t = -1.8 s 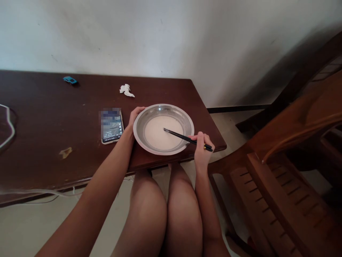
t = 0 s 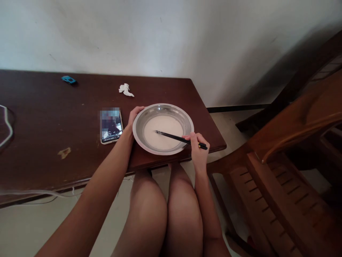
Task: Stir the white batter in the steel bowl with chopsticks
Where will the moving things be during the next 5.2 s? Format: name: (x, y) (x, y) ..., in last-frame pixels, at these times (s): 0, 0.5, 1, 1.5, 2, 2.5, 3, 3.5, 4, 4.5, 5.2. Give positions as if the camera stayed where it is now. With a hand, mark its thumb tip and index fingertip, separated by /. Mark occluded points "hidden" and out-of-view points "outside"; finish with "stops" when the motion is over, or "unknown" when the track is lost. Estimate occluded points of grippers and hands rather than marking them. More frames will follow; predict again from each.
pair of black chopsticks: (181, 139) (186, 139) (190, 142) (182, 141) (184, 138) (188, 138) (187, 142) (183, 137) (189, 139) (189, 142) (187, 138)
right hand: (195, 134)/(188, 141) (198, 134)/(190, 140) (203, 133)/(193, 142) (197, 133)/(189, 141) (196, 133)/(189, 140) (200, 132)/(192, 140) (202, 133)/(192, 142) (196, 132)/(189, 139) (201, 133)/(192, 140) (202, 133)/(192, 142) (198, 133)/(190, 140)

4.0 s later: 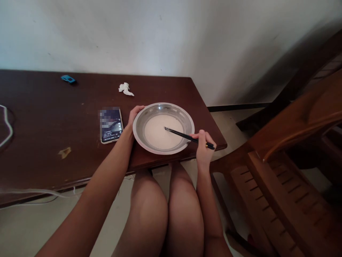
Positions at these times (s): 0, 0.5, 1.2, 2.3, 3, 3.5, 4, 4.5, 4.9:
pair of black chopsticks: (190, 138) (190, 141) (187, 137) (183, 137) (187, 143) (182, 139) (183, 136) (189, 139) (189, 138)
right hand: (202, 132)/(193, 139) (203, 132)/(193, 141) (199, 132)/(190, 139) (196, 132)/(188, 139) (201, 133)/(192, 141) (195, 133)/(187, 140) (196, 132)/(187, 139) (201, 132)/(191, 140) (200, 132)/(191, 139)

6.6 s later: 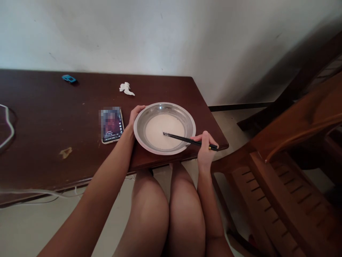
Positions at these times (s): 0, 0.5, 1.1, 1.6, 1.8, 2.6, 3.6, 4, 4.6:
pair of black chopsticks: (191, 141) (183, 139) (190, 138) (189, 141) (183, 138) (182, 137) (190, 140) (190, 138) (186, 141)
right hand: (203, 132)/(193, 140) (197, 132)/(188, 140) (201, 132)/(191, 139) (202, 132)/(191, 141) (194, 133)/(187, 139) (193, 133)/(186, 139) (202, 133)/(193, 140) stops

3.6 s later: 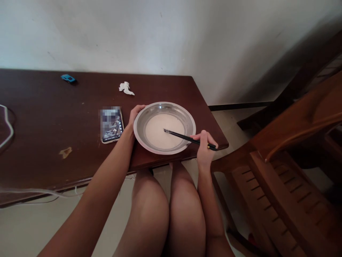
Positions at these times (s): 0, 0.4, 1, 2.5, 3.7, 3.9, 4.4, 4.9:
pair of black chopsticks: (190, 139) (190, 137) (186, 140) (191, 139) (190, 137) (184, 140) (183, 136) (188, 137)
right hand: (202, 132)/(193, 140) (201, 132)/(192, 139) (200, 132)/(190, 140) (203, 132)/(193, 139) (201, 132)/(192, 139) (197, 132)/(189, 140) (195, 131)/(188, 138) (199, 132)/(190, 138)

